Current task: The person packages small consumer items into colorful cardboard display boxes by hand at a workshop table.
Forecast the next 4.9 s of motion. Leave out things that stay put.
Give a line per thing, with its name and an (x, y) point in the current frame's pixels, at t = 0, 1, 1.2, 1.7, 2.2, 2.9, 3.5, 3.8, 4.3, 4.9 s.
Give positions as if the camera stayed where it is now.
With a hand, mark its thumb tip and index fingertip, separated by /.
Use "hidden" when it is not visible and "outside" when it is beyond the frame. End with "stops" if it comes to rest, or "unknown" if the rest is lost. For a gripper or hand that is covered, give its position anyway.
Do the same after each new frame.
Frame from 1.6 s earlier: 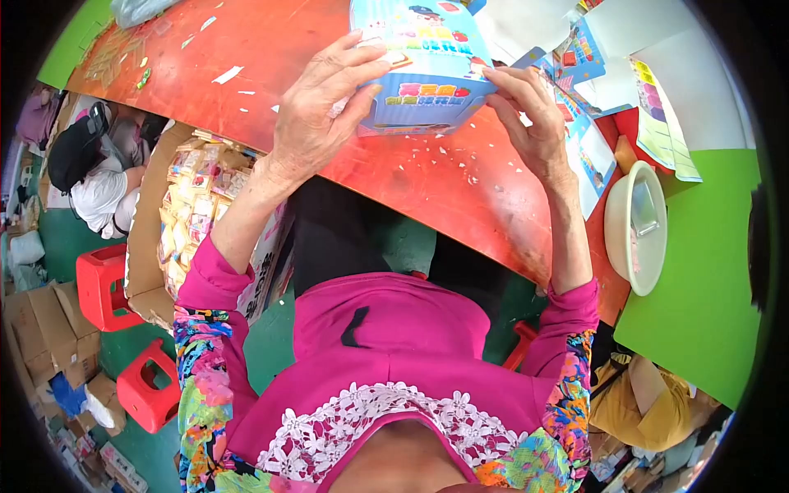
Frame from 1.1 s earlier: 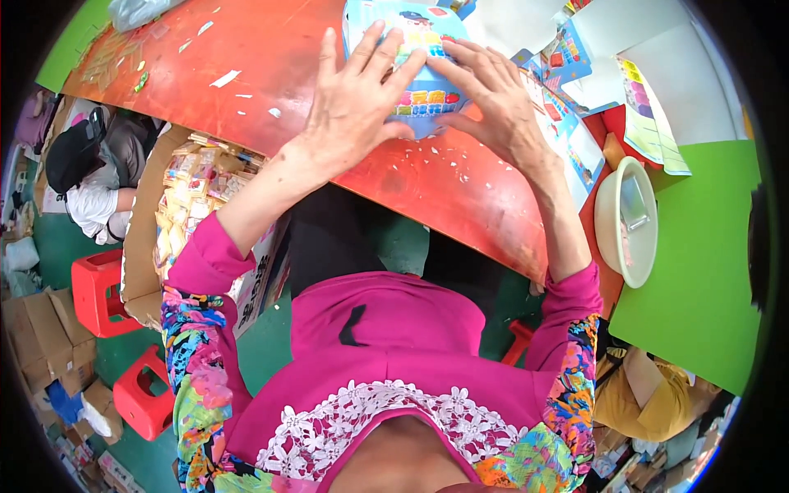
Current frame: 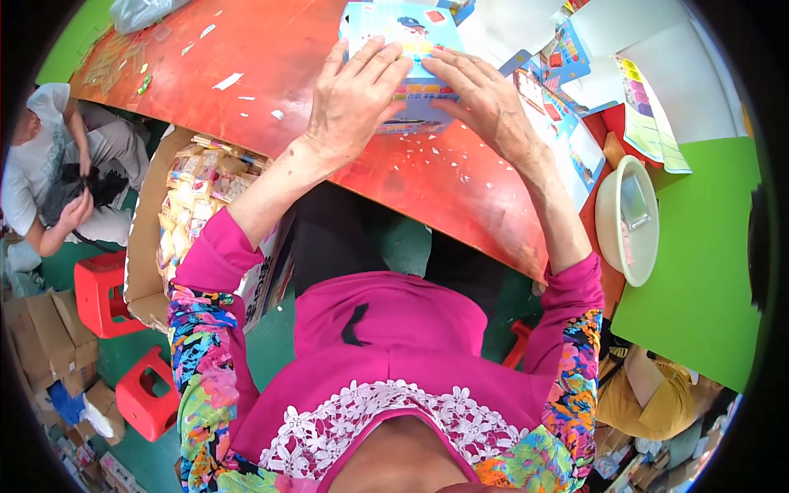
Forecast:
closed blue display box: (402, 64) (407, 77) (408, 79) (432, 111) (403, 82) (416, 77) (394, 105) (408, 115) (452, 150) (459, 153)
left hand: (395, 104)/(406, 62) (432, 161)/(424, 135) (429, 163)/(423, 135) (444, 195)/(446, 169) (428, 167)/(425, 134) (394, 109)/(398, 78) (380, 136)/(387, 112) (352, 32)/(360, 29) (418, 98)/(423, 82) (443, 92)/(447, 83)
right hand: (440, 99)/(430, 58) (446, 105)/(435, 68) (444, 105)/(428, 66) (463, 135)/(452, 103) (436, 102)/(427, 72) (449, 111)/(439, 73) (423, 131)/(416, 100) (425, 58)/(412, 46) (505, 122)/(493, 108) (490, 143)/(487, 124)

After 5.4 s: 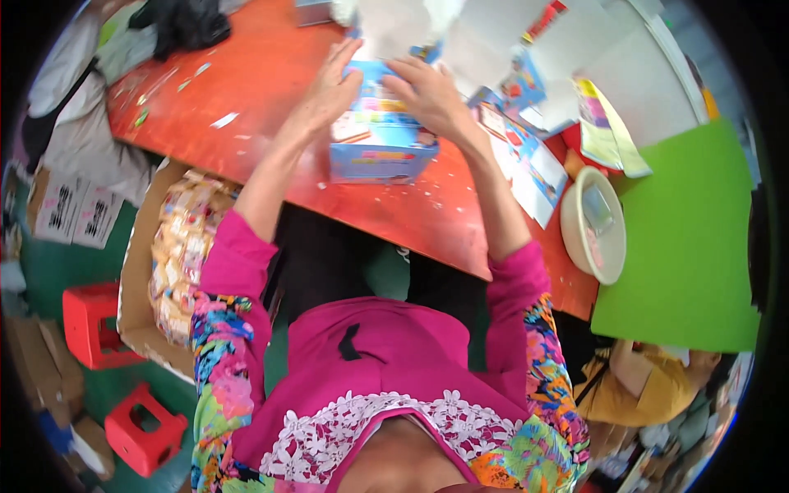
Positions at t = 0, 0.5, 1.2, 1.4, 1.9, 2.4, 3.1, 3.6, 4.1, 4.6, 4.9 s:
closed blue display box: (382, 123) (393, 129) (406, 137) (423, 137) (342, 91) (381, 41) (373, 35) stops
open blue display box: (392, 35) (392, 35) (392, 35) (392, 35) (392, 35) (392, 35) (432, 76) (426, 147) (435, 143) stops
left hand: (356, 72)/(358, 44) (368, 100)/(361, 87) (371, 153)/(327, 111) (416, 191)/(371, 136) (326, 127)/(314, 105) (364, 53)/(359, 42) (259, 167)/(255, 153) (229, 272)/(212, 258) (212, 309)/(202, 299) (249, 331)/(239, 327) (257, 328)/(250, 314)
right hand: (387, 84)/(390, 68) (472, 110)/(456, 96) (374, 123)/(389, 97) (484, 135)/(462, 132) (392, 113)/(384, 102) (373, 122)/(365, 122) (432, 99)/(435, 97) (434, 178)/(435, 167) (378, 243)/(368, 235) (249, 265)/(242, 257) (239, 278)/(231, 267)

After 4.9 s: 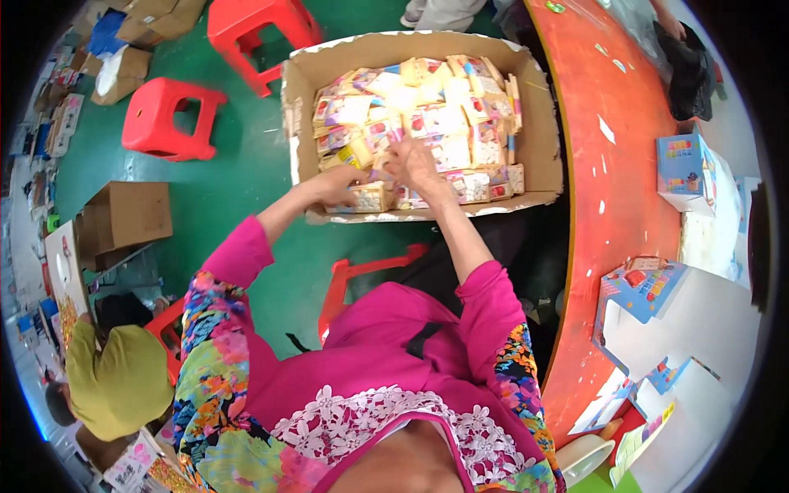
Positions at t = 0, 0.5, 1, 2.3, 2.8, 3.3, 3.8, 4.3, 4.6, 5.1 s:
stack of yellow candy packs: (367, 192) (434, 138) (420, 129) (431, 129) (419, 120) (443, 160) (483, 279) (607, 413) (604, 405) (604, 418)
left hand: (356, 207)/(363, 189) (429, 143)/(434, 124) (399, 113)/(422, 117) (421, 115)/(433, 118) (391, 105)/(419, 107) (430, 128)/(448, 137) (488, 206)/(507, 220) (561, 410)/(615, 364) (572, 383)/(611, 360) (569, 383)/(605, 369)
right hand: (392, 155)/(397, 138) (488, 115)/(482, 122) (483, 96)/(481, 101) (440, 130)/(448, 127) (511, 113)/(520, 116) (518, 165)/(523, 148) (492, 287)/(484, 267) (589, 441)/(614, 387) (587, 415)/(612, 381) (593, 420)/(616, 390)

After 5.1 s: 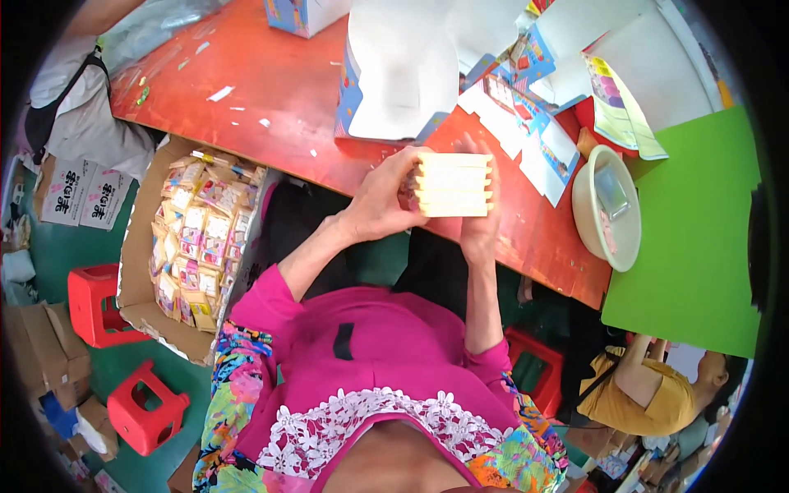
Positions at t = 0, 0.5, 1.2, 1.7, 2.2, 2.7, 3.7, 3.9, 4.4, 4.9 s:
open blue display box: (394, 92) (383, 95) (384, 89) (382, 92) (386, 88) (385, 85) (376, 82) stops
stack of yellow candy packs: (454, 185) (426, 26) (383, 74) (387, 78) (390, 71) (393, 68) (376, 92) stops
left hand: (431, 207)/(431, 157) (459, 47)/(420, 21) (391, 60)/(383, 66) (394, 70)/(390, 75) (385, 82)/(386, 62) (397, 81)/(392, 74) (185, 286)/(183, 279) (184, 282)/(182, 277) (190, 279)/(192, 274) (190, 151)/(179, 168)
right hand: (478, 194)/(478, 142) (429, 127)/(433, 117) (425, 122)/(429, 114) (420, 113)/(423, 105) (422, 112)/(425, 103) (423, 105)/(419, 93) (156, 188)/(148, 178) (145, 156)/(142, 146) (229, 233)/(231, 216) (223, 219)/(227, 217)

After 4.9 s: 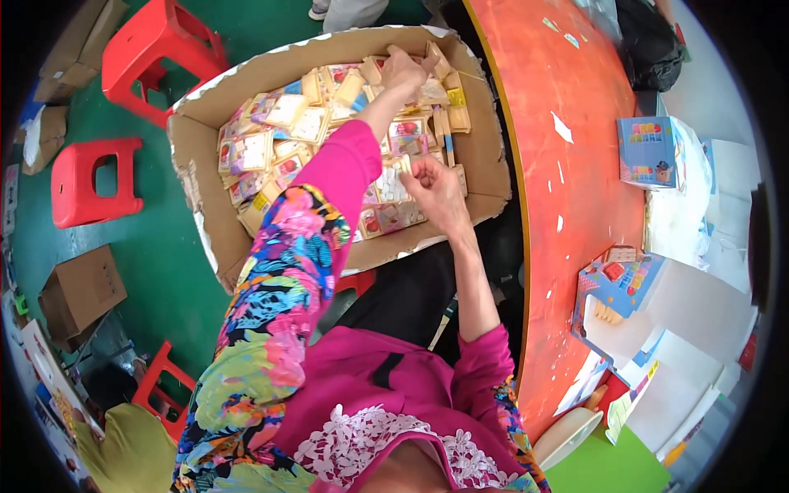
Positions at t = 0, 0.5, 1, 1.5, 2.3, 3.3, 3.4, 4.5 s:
stack of yellow candy packs: (413, 76) (414, 77) (378, 128) (339, 134) (341, 150) (361, 159) (369, 158) (335, 181)
left hand: (430, 60)/(395, 50) (420, 71)/(402, 57) (375, 126)/(376, 114) (306, 114)/(336, 104) (309, 130)/(340, 122) (329, 138)/(347, 123) (329, 139)/(351, 127) (345, 167)/(315, 133)
right hand: (400, 176)/(406, 179) (478, 178)/(483, 175) (430, 156)/(436, 156) (436, 85)/(452, 75) (445, 151)/(451, 136) (418, 189)/(403, 172) (423, 184)/(410, 167) (455, 95)/(461, 89)

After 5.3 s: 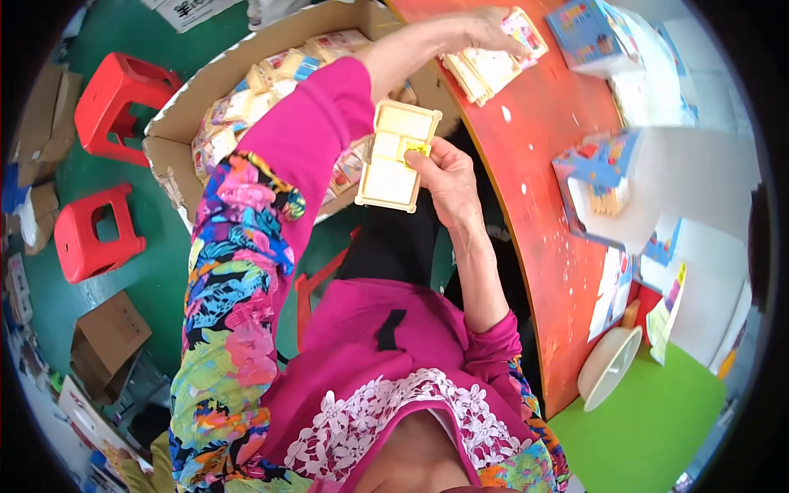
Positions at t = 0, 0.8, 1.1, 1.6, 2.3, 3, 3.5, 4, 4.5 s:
stack of yellow candy packs: (496, 57) (532, 142) stops
yellow candy pack with yellow label: (398, 155) (481, 192) (459, 194) (478, 219) (470, 226) (454, 229) (461, 232) stops
white paper strip: hidden hidden hidden hidden hidden (483, 228) (483, 242) (474, 260) (481, 261)
left hand: (526, 53)/(529, 27) (441, 242)/(436, 183) (443, 215)/(445, 197) (443, 203)/(454, 200) (467, 243)/(460, 196) (451, 245)/(447, 201) (452, 246)/(451, 198) (454, 257)/(453, 211) (455, 259)/(452, 217)
right hand: (409, 153)/(403, 137) (491, 194)/(493, 175) (467, 208)/(466, 188) (511, 226)/(521, 210) (491, 233)/(497, 222) (493, 232)/(491, 223) (500, 250)/(496, 248) (478, 262)/(478, 257) (487, 269)/(485, 269)

